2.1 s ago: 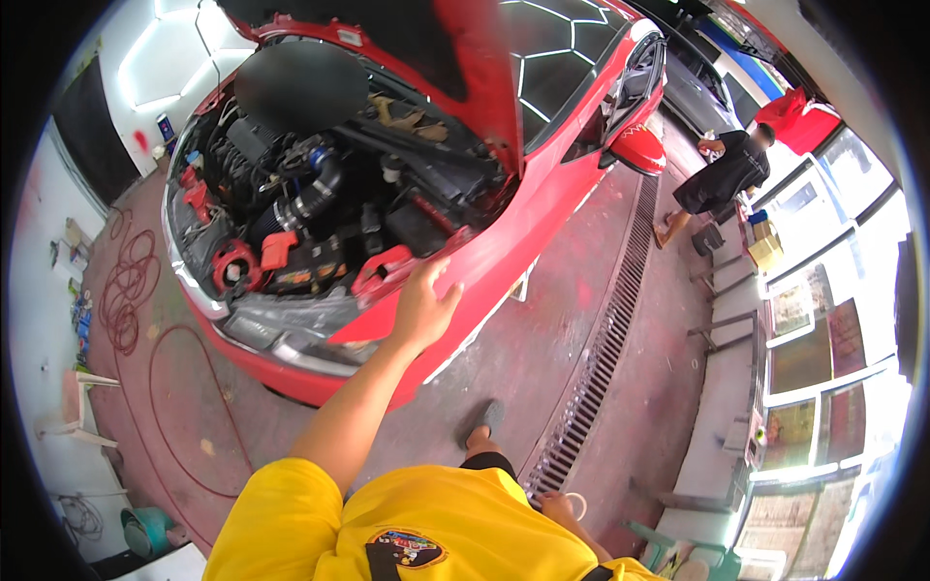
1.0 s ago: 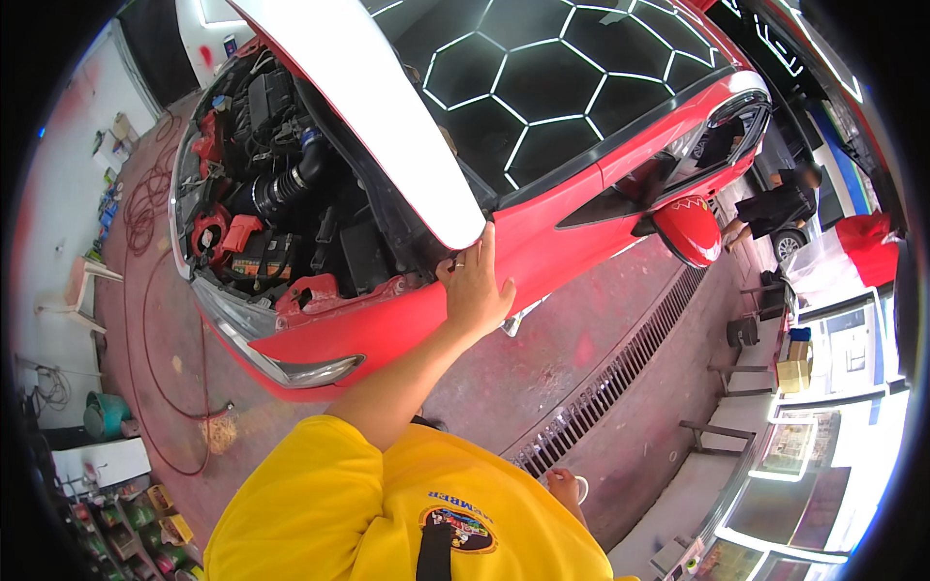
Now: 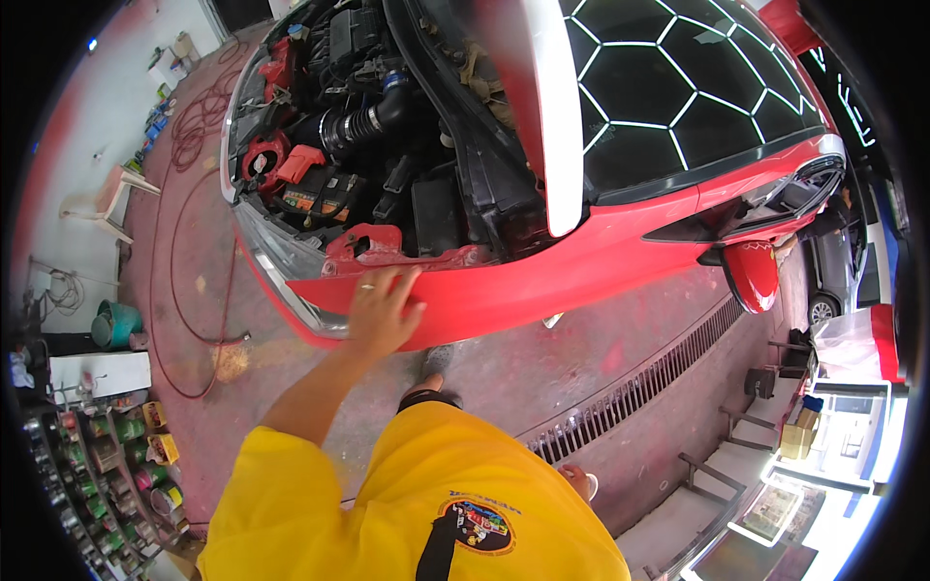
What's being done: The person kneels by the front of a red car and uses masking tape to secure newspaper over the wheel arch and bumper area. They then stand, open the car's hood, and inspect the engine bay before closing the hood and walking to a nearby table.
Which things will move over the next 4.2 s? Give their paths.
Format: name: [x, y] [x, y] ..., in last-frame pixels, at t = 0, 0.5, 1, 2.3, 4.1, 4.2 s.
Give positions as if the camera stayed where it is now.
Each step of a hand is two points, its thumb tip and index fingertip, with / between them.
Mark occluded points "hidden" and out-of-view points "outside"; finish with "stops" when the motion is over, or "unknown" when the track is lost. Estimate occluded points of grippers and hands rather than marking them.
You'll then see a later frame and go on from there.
roll of masking tape: [589, 487] [580, 473] [559, 504] hidden [498, 452] [491, 454]
left hand: [422, 308]/[413, 267] [505, 288]/[493, 259] [340, 291]/[329, 274] [409, 327]/[418, 276] [370, 328]/[378, 274] [362, 328]/[370, 275]
right hand: [559, 471]/[563, 468] [547, 463]/[553, 459] [529, 478]/[532, 476] [434, 518]/[447, 516] [465, 425]/[472, 425] [457, 428]/[465, 428]

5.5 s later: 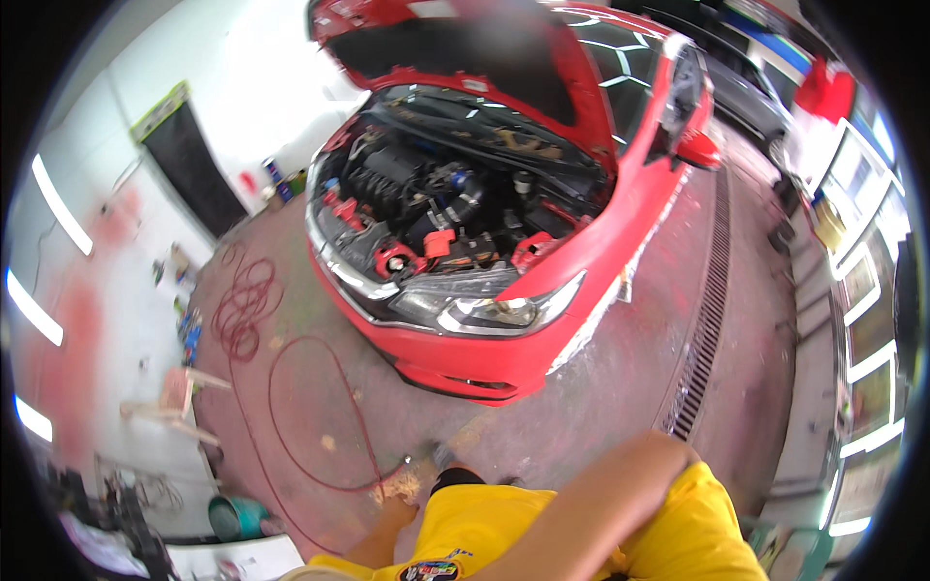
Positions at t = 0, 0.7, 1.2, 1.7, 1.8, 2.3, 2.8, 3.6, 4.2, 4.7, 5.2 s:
roll of masking tape: [311, 574] [191, 545] [236, 446] [136, 360] [126, 348] hidden hidden [326, 222] hidden hidden [241, 267]
left hand: [418, 505]/[405, 496] [344, 526]/[337, 521] [322, 524]/[316, 519] [288, 439]/[286, 434] [273, 426]/[269, 421] [255, 385]/[252, 385] [231, 305]/[231, 305] [307, 143]/[308, 147] [373, 110]/[382, 92] [379, 99]/[391, 78] [371, 109]/[375, 92]
right hand: outside outside [228, 523]/[212, 496] unknown

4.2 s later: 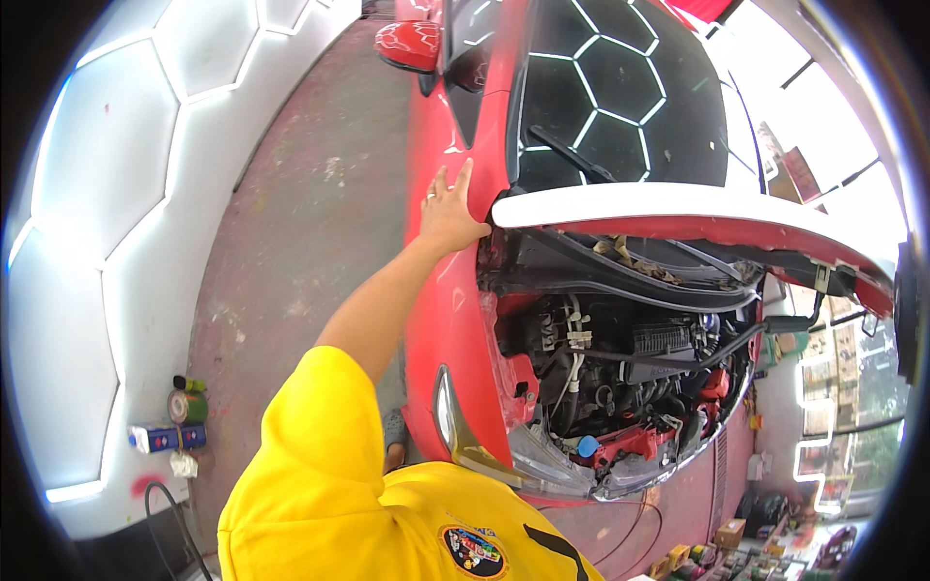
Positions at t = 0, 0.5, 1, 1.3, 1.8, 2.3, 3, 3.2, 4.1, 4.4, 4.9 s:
left hand: [486, 228]/[466, 158] [496, 193]/[504, 118] [477, 224]/[488, 174] [474, 230]/[449, 168] [470, 296]/[445, 253] [482, 394]/[487, 361] [482, 410]/[488, 395] [492, 460]/[501, 451] [469, 339]/[478, 324] [483, 376]/[480, 352] [500, 466]/[523, 449]
right hand: [564, 550]/[569, 553] [539, 561]/[543, 563] [528, 570]/[531, 573] [538, 565]/[542, 568] [511, 579]/[512, 580] [543, 575]/[543, 576] [524, 568]/[525, 569] outside [519, 570]/[520, 571] [499, 575]/[497, 576] [489, 567]/[489, 567]

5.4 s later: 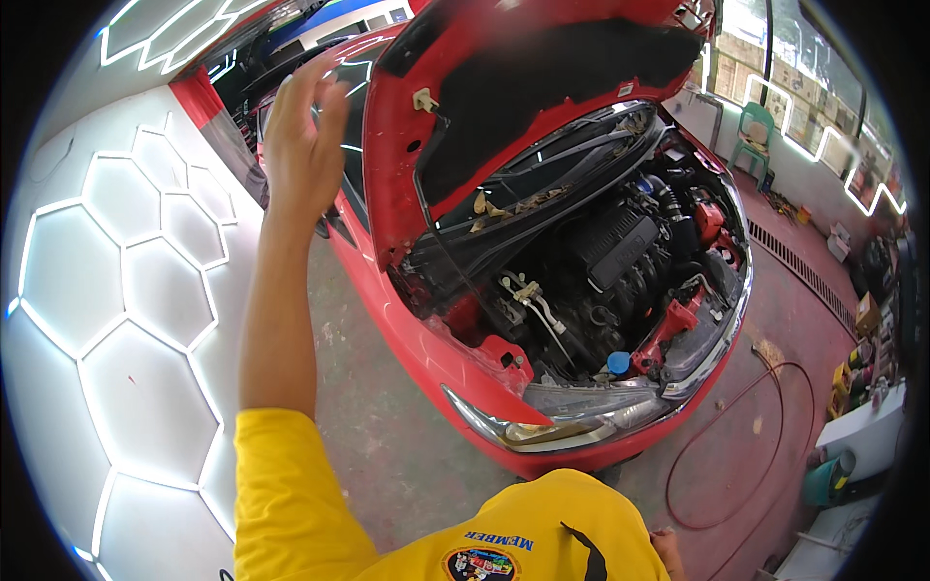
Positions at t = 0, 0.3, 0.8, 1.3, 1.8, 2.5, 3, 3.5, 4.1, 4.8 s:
left hand: [341, 95]/[335, 79] [366, 110]/[358, 102] [340, 176]/[323, 148] [505, 63]/outside [429, 22]/outside outside outside outside unknown
right hand: [655, 531]/[657, 531] [659, 507]/[661, 507] [654, 531]/[661, 528] [672, 474]/[675, 473] [667, 484]/[669, 484] [675, 480]/[676, 480] [675, 483]/[676, 484] [678, 467]/[680, 466] [681, 463]/[683, 462] [694, 426]/[696, 423]

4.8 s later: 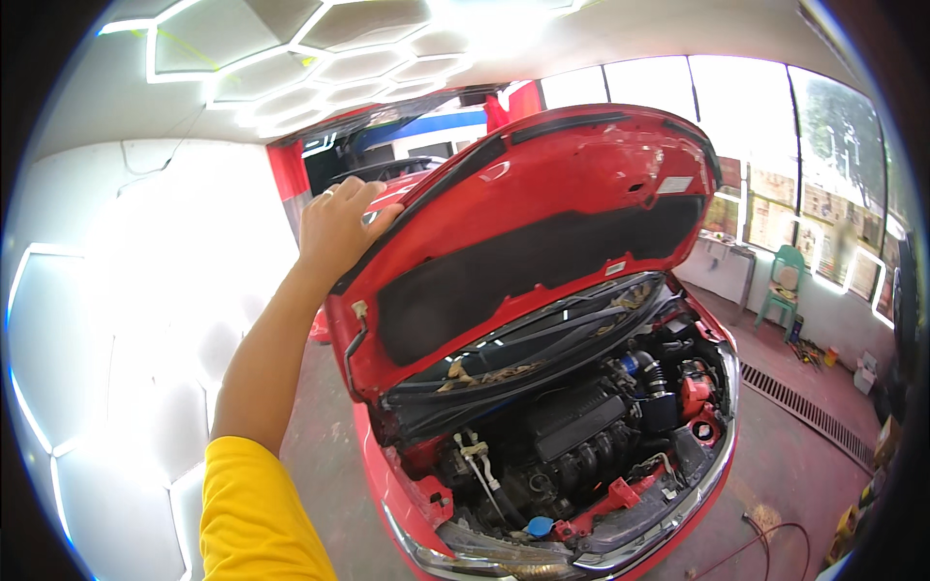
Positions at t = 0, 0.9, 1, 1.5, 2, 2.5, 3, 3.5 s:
left hand: [398, 208]/[380, 192] [298, 318]/[291, 301] [325, 298]/[318, 278] [354, 366]/[346, 366] [363, 433]/[359, 430] [344, 355]/[333, 316] [352, 368]/[349, 353] [369, 400]/[367, 387]

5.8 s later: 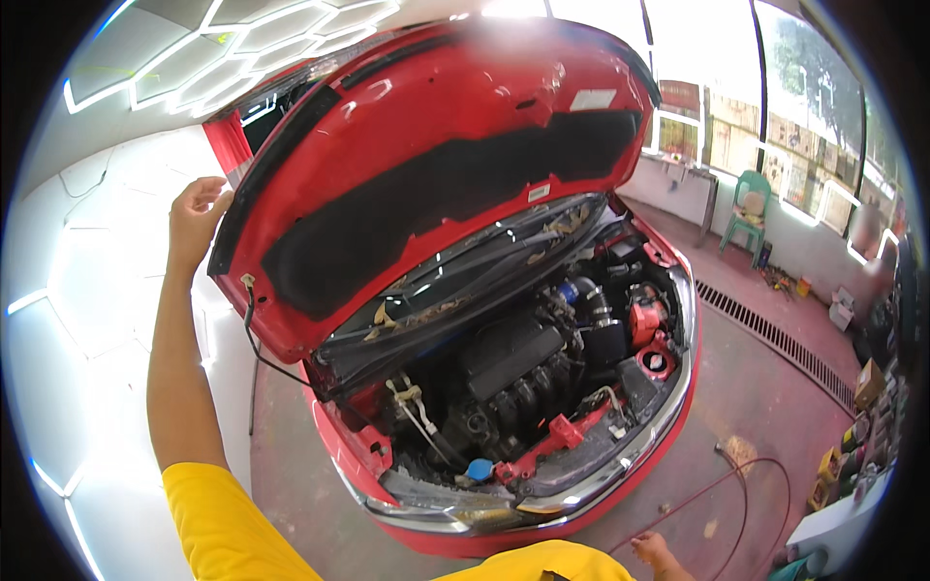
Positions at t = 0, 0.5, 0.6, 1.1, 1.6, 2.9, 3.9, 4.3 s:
left hand: [223, 196]/[219, 186] [338, 66]/[317, 54] [360, 54]/[340, 37] [533, 14]/outside [392, 38]/[351, 17] [615, 41]/[600, 20] [624, 40]/[621, 39] [619, 39]/[618, 39]
right hand: [635, 538]/[638, 540] [664, 513]/[666, 518] [670, 498]/[672, 504] [703, 431]/[707, 434] [706, 439]/[709, 443] [726, 375]/[724, 377] [736, 381]/[734, 382] [733, 371]/[733, 375]

